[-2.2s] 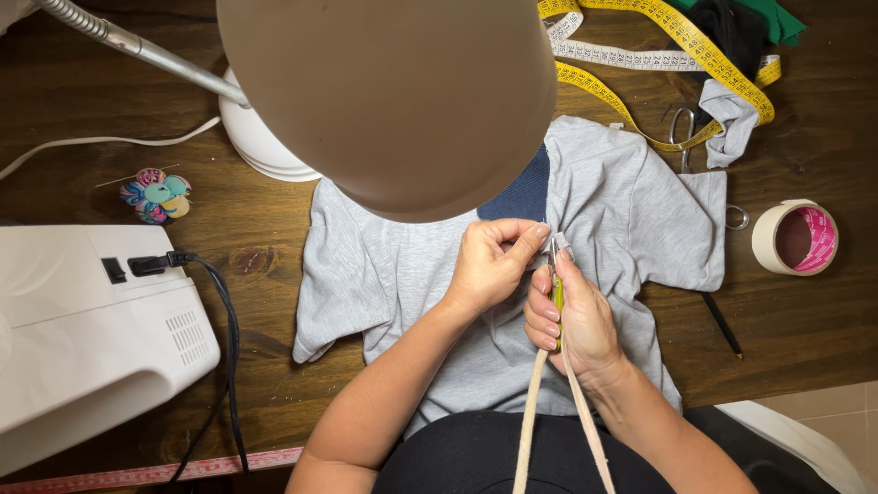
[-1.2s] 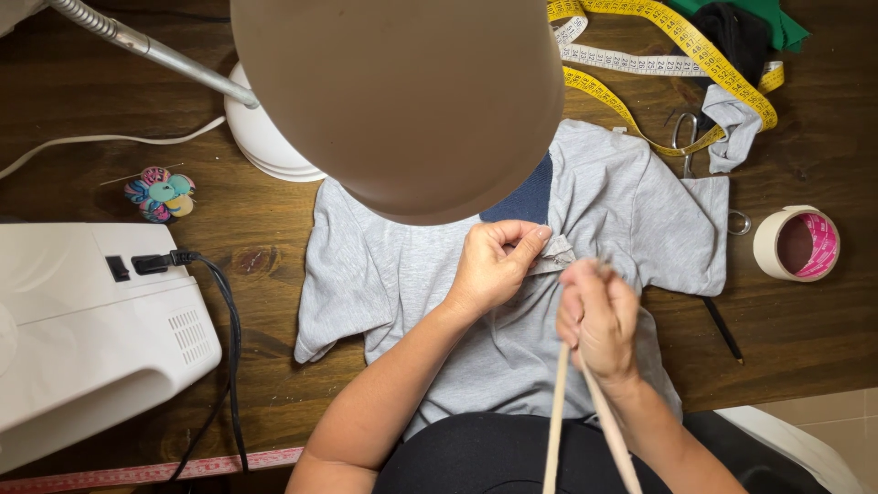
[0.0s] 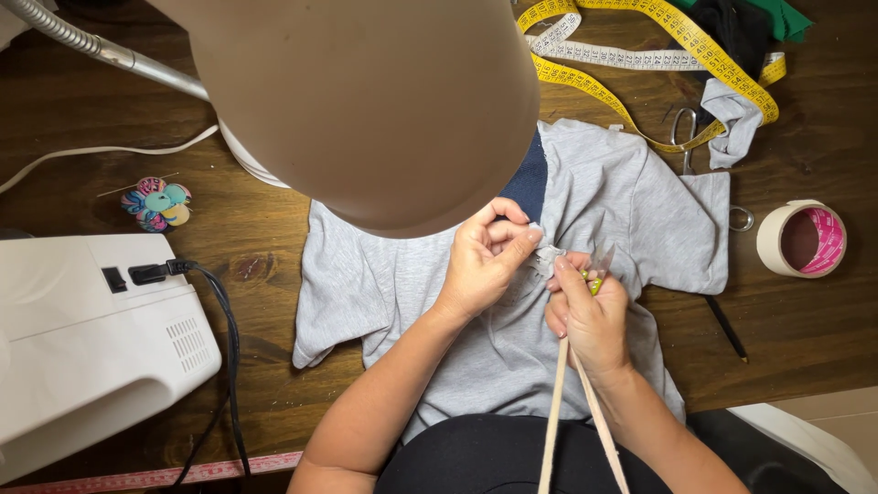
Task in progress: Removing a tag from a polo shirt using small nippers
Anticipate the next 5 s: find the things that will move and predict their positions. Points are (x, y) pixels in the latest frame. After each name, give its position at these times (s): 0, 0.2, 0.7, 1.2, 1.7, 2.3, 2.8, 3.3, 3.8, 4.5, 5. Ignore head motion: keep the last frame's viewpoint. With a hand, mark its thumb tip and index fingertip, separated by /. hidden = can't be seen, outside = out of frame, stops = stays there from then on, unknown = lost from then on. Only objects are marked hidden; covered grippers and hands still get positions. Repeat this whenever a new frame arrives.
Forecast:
yellow-green thread nippers on a cord: (595, 280) (579, 287) (582, 300) (579, 261) (569, 258) stops
left hand: (535, 234)/(526, 223) (532, 244)/(546, 232) (526, 261)/(530, 229) (527, 267)/(545, 235) (526, 267)/(546, 237) (527, 268)/(544, 237) (527, 268)/(545, 236) stops
right hand: (562, 258)/(559, 264) (546, 266)/(544, 274) (581, 266)/(545, 304) (557, 245)/(570, 296) (549, 242)/(584, 294) (546, 244)/(600, 289) (543, 245)/(586, 294) (542, 249)/(588, 293) (552, 249)/(597, 301) (545, 248)/(598, 294) (543, 253)/(609, 288)

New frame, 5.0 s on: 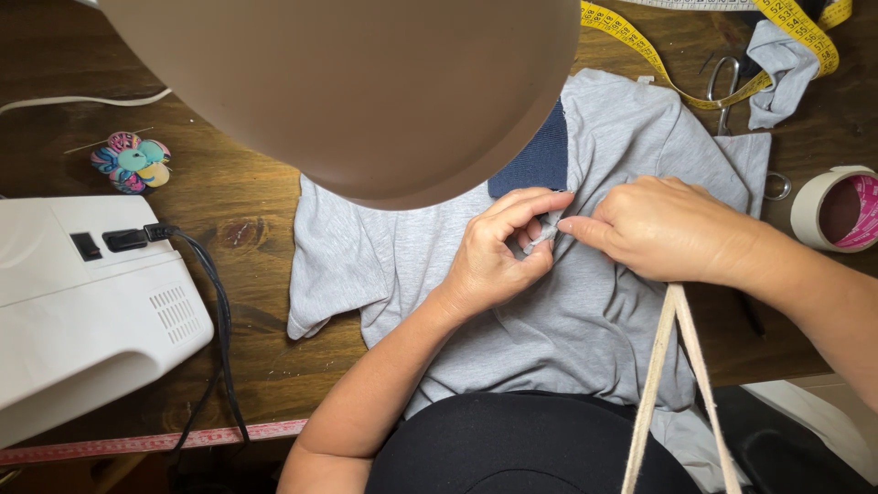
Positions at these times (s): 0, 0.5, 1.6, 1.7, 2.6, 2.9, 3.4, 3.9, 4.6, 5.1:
grey polo shirt with navy collar: (530, 263) (528, 260) (530, 302) (526, 309) (517, 292) (514, 288) (523, 290) stops
yellow-green thread nippers on a cord: (584, 231) hidden (617, 442) (617, 442) (616, 380) (571, 372) (585, 340) (569, 318) (572, 312) (572, 311)
left hand: (541, 241)/(569, 199) (533, 211)/(537, 154) (563, 427)/(567, 381) (552, 443)/(553, 389) (489, 305)/(502, 286) (508, 296)/(493, 296) (519, 312)/(524, 239) (519, 286)/(534, 260) (525, 299)/(529, 279) (528, 304)/(520, 292)
right hand: (559, 222)/(630, 262) (582, 362)/(589, 373) (558, 263)/(551, 225) (549, 242)/(537, 206) (581, 366)/(571, 350) (545, 363)/(534, 348) (550, 329)/(536, 301) (526, 306)/(529, 305) (534, 298)/(536, 295) (537, 297)/(539, 293)

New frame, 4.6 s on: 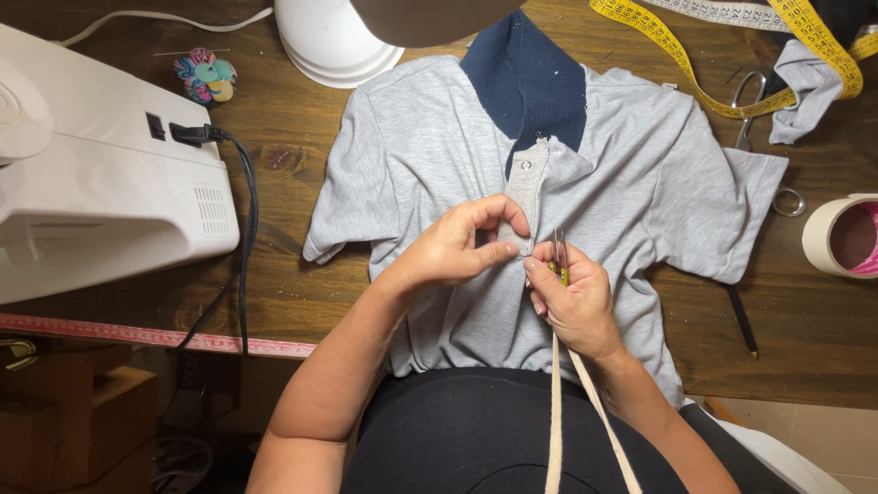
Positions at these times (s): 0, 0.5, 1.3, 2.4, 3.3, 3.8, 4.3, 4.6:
grey polo shirt with navy collar: (521, 243) (523, 242) (522, 243) (515, 247) (513, 233) (508, 225) stops
yellow-green thread nippers on a cord: (561, 273) (561, 270) (560, 271) (582, 238) (604, 167) (594, 147) (603, 149) (609, 145)
left hand: (518, 248)/(526, 230) (520, 254)/(514, 241) (494, 230)/(485, 193) (515, 194)/(539, 157) (536, 150)/(550, 142) (542, 170)/(536, 197) (554, 169)/(545, 188) (554, 178)/(540, 199)
right hand: (528, 258)/(531, 258) (531, 257)/(534, 255) (530, 256)/(532, 253) (563, 219)/(555, 205) (573, 145)/(567, 117) (558, 146)/(561, 130) (556, 151)/(569, 144) (569, 141)/(578, 132)

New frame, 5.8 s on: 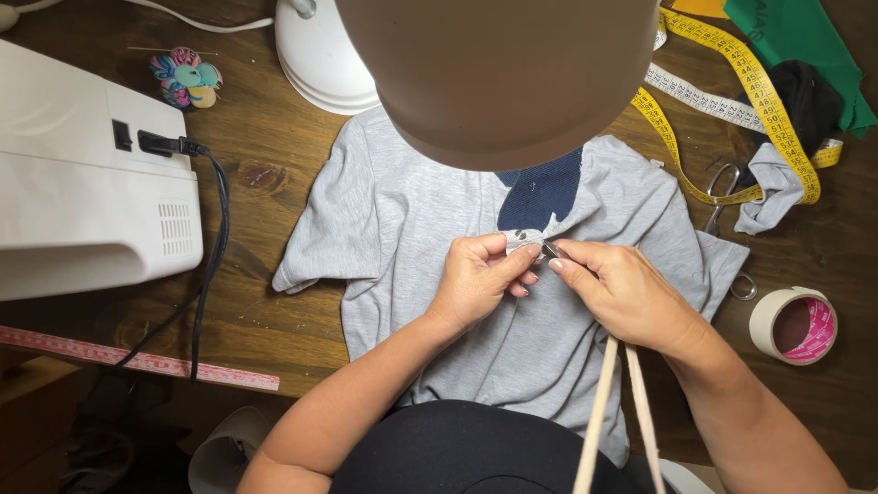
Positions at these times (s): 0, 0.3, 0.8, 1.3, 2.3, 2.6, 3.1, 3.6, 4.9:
yellow-green thread nippers on a cord: (573, 266) (571, 268) (575, 268) (576, 273) (576, 270) (577, 273) (626, 264) (579, 234) (593, 287)
left hand: (540, 248)/(537, 257) (537, 249)/(537, 257) (540, 250)/(537, 260) (538, 253)/(534, 265) (537, 253)/(533, 264) (539, 252)/(535, 265) (536, 255)/(536, 260) (534, 258)/(533, 261) (540, 269)/(537, 285)
right hand: (555, 264)/(532, 250) (553, 262)/(537, 258) (552, 262)/(548, 272) (552, 267)/(552, 282) (554, 266)/(553, 283) (548, 261)/(526, 264) (579, 249)/(582, 217) (544, 226)/(545, 229) (570, 287)/(563, 267)

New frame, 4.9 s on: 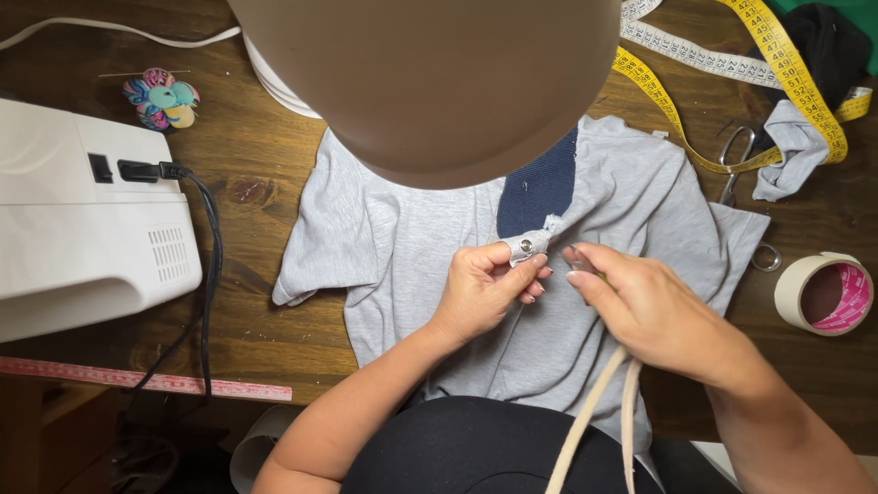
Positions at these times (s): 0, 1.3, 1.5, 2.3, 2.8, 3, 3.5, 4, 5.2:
yellow-green thread nippers on a cord: (598, 277) (582, 273) (582, 273) (582, 275) (590, 242) (589, 238) (593, 231) (586, 292) (590, 287)
left hand: (542, 262)/(541, 278) (543, 263)/(546, 259) (544, 264)/(547, 261) (544, 263)/(547, 264) (539, 267)/(543, 259) (539, 270)/(542, 258) (543, 277)/(543, 272) (549, 279)/(547, 281) (544, 274)/(544, 276)
right hand: (574, 279)/(566, 257) (568, 265)/(551, 260) (568, 264)/(551, 261) (561, 267)/(548, 269) (557, 242)/(551, 236) (556, 240)/(555, 239) (554, 231)/(554, 224) (568, 293)/(557, 259) (562, 274)/(559, 258)

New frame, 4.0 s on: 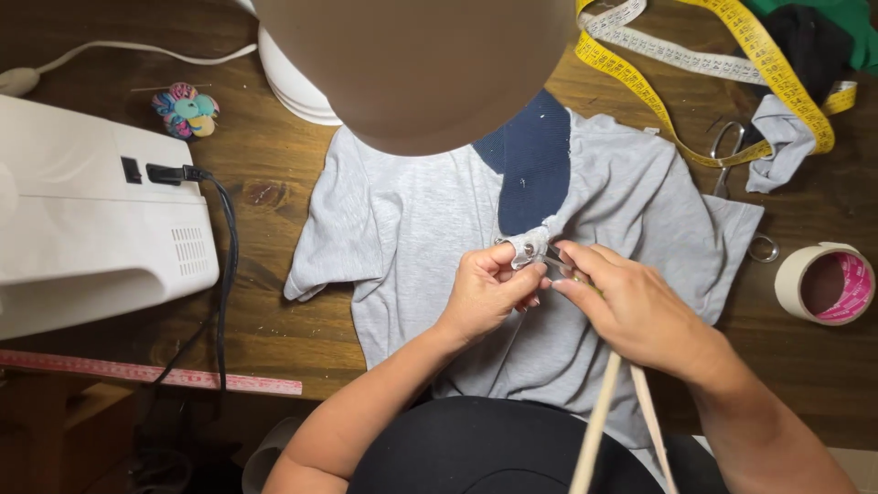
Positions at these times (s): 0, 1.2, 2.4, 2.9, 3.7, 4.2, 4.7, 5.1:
yellow-green thread nippers on a cord: (579, 279) (583, 274) (581, 273) (578, 250) (583, 245) (578, 256) (573, 265) (596, 248)
left hand: (545, 270)/(543, 271) (540, 265)/(540, 266) (540, 270)/(540, 270) (541, 287)/(540, 277) (534, 286)/(533, 278) (531, 267)/(533, 274) (547, 273)/(543, 270) (533, 274)/(543, 268)
right hand: (562, 279)/(551, 249) (555, 261)/(553, 248) (557, 258)/(555, 260) (557, 263)/(528, 219) (551, 247)/(552, 249) (543, 258)/(549, 261) (541, 268)/(542, 268) (564, 257)/(569, 216)

